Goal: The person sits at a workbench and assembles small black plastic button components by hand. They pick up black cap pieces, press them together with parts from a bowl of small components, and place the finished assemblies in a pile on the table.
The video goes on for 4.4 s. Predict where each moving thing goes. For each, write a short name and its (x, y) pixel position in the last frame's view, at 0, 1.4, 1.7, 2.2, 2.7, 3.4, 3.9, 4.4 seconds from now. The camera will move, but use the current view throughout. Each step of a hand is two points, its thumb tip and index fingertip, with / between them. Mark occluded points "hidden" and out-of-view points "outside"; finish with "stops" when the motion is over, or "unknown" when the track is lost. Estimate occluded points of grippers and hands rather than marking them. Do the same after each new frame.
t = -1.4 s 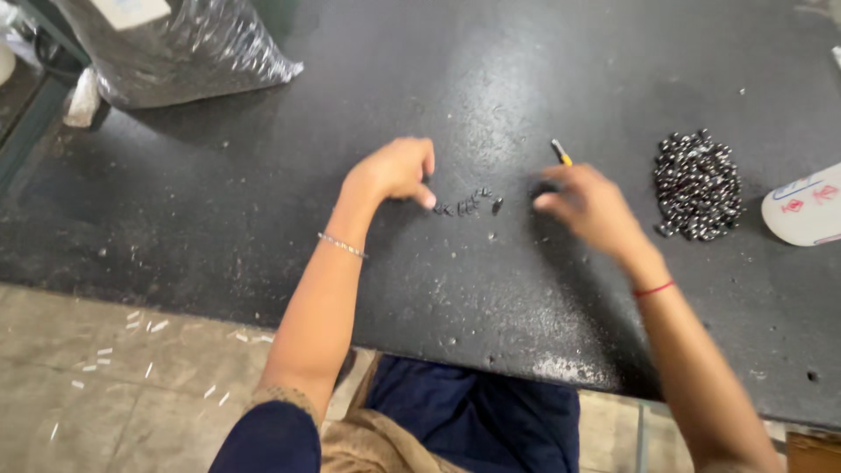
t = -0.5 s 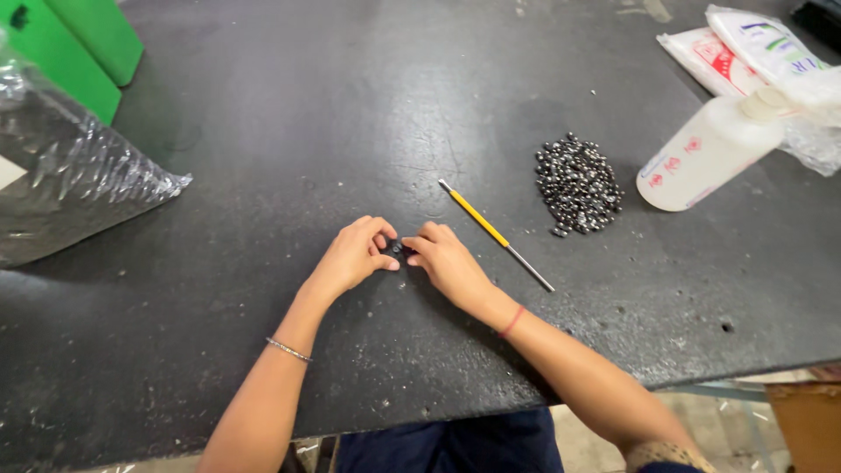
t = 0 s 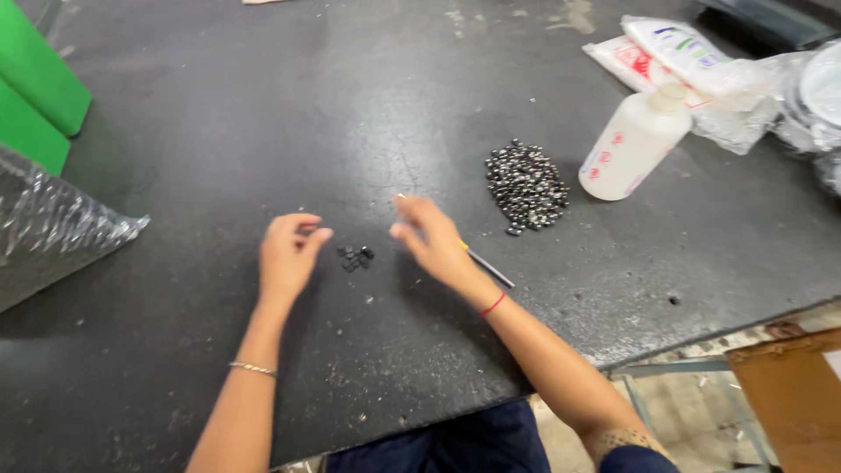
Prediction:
left hand: (324, 234)/(312, 222) (303, 237)/(298, 227) (302, 240)/(297, 231) (301, 242)/(299, 234) (301, 242)/(300, 237) (289, 230)/(274, 214) (286, 234)/(274, 221) (289, 228)/(275, 221)
right hand: (397, 230)/(399, 201) (750, 168)/(767, 115) (751, 172)/(762, 120) (753, 175)/(768, 121) (755, 179)/(762, 127) (725, 170)/(741, 137) (552, 152)/(542, 151) (463, 225)/(455, 221)

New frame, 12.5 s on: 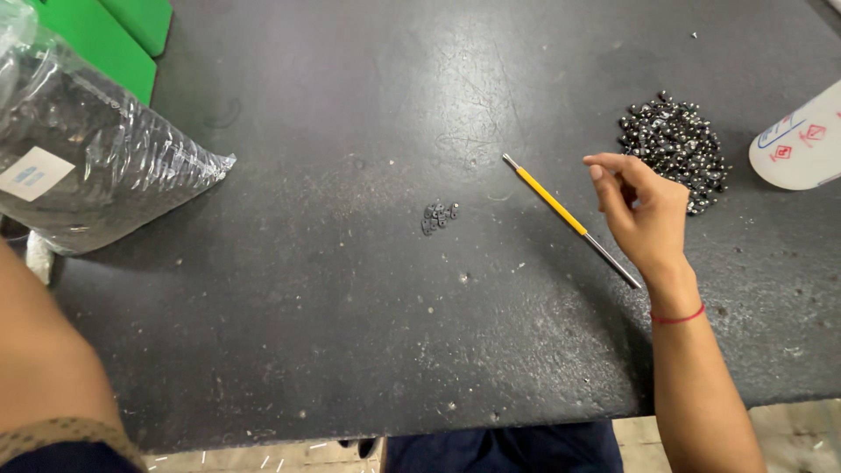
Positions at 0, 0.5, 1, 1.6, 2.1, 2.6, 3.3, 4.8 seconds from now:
yellow-handled metal tool: (570, 221) (570, 221) (570, 221) (570, 221) (567, 223) (563, 226) (638, 218) (638, 218)
white bowl of small metal parts: hidden hidden (586, 31) (572, 28) (489, 104) (477, 134) stops
handful of black plastic caps: hidden (344, 172) (420, 231) (401, 227) (415, 244) (423, 255) (410, 248) (410, 248)
right hand: (599, 168)/(592, 160) (572, 179)/(567, 171) (556, 125)/(557, 114) (563, 63)/(553, 45) (494, 147)/(480, 131) (534, 196)/(541, 177) (525, 201)/(535, 173) outside

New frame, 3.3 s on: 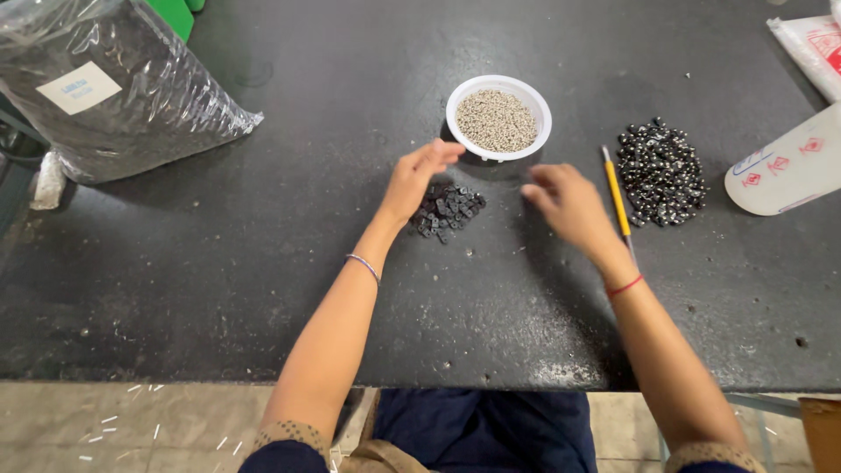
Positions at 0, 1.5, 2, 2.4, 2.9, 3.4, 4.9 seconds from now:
white bowl of small metal parts: (498, 118) (498, 118) (498, 118) (498, 118) (498, 118) (498, 118) (529, 132)
left hand: (441, 146)/(460, 150) (420, 147)/(426, 145) (424, 152)/(426, 148) (427, 155)/(429, 151) (428, 154)/(432, 152) (431, 155)/(434, 151) (414, 146)/(418, 139)
right hand: (528, 194)/(540, 171) outside (491, 185)/(512, 141) (488, 196)/(503, 150) (494, 187)/(505, 152) (558, 121)/(537, 131) (532, 178)/(535, 171)

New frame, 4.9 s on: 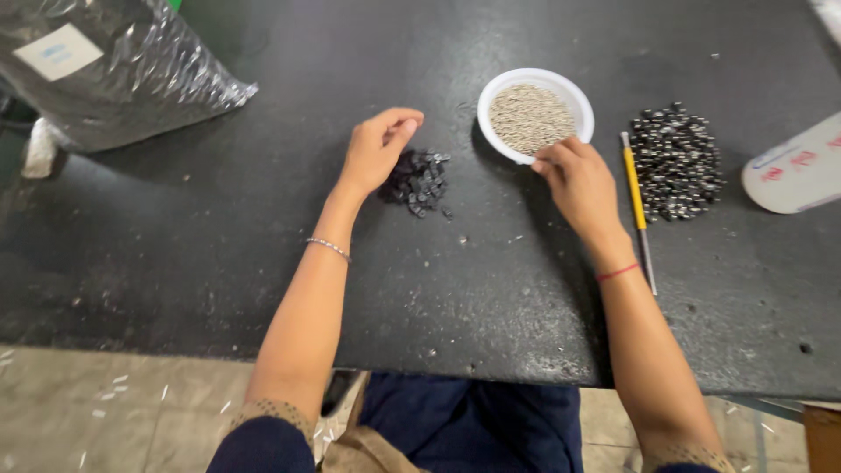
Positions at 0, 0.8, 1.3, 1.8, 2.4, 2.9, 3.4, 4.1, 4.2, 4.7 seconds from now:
white bowl of small metal parts: (535, 116) (535, 135) (558, 159) stops
single black button cap: hidden hidden (435, 169) (457, 175) (477, 172) (485, 164) (495, 168) stops
left hand: (413, 126)/(418, 119) (436, 191)/(432, 178) (435, 169)/(428, 168) (453, 168)/(454, 161) (471, 171)/(478, 161) (475, 161)/(480, 153) (484, 166)/(488, 160) (488, 167)/(490, 162) stops
right hand: (536, 165)/(540, 158) (522, 190)/(541, 183) (553, 179)/(564, 173) (555, 167)/(556, 158) (545, 162)/(549, 162) (519, 168)/(522, 160) (503, 182)/(504, 171) stops

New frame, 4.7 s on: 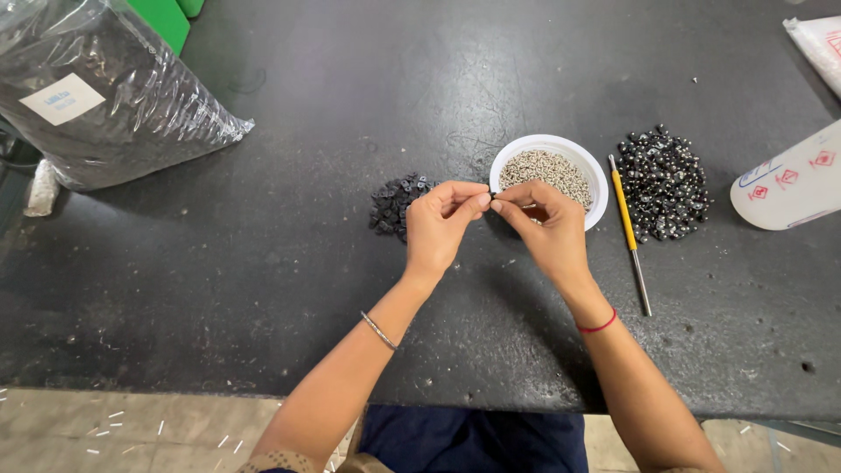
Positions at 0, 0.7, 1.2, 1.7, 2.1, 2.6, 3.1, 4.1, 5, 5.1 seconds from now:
single black button cap: (491, 197) (494, 202) (495, 197) (486, 191) (493, 194) (496, 194) (495, 193) (496, 195) (498, 208) (520, 192)
left hand: (484, 197)/(484, 189) (484, 203)/(486, 199) (491, 201)/(491, 189) (484, 199)/(493, 183) (489, 204)/(495, 190) (489, 203)/(492, 193) (489, 201)/(489, 194) (492, 204)/(490, 196) (497, 217)/(496, 203) (494, 214)/(487, 189)
right hand: (499, 205)/(501, 200) (500, 210)/(499, 198) (529, 194)/(527, 183) (537, 199)/(534, 190) (532, 199)/(531, 193) (522, 193)/(525, 187) (515, 198)/(510, 190) (508, 199)/(509, 191) (508, 208)/(507, 200) (540, 195)/(542, 185)

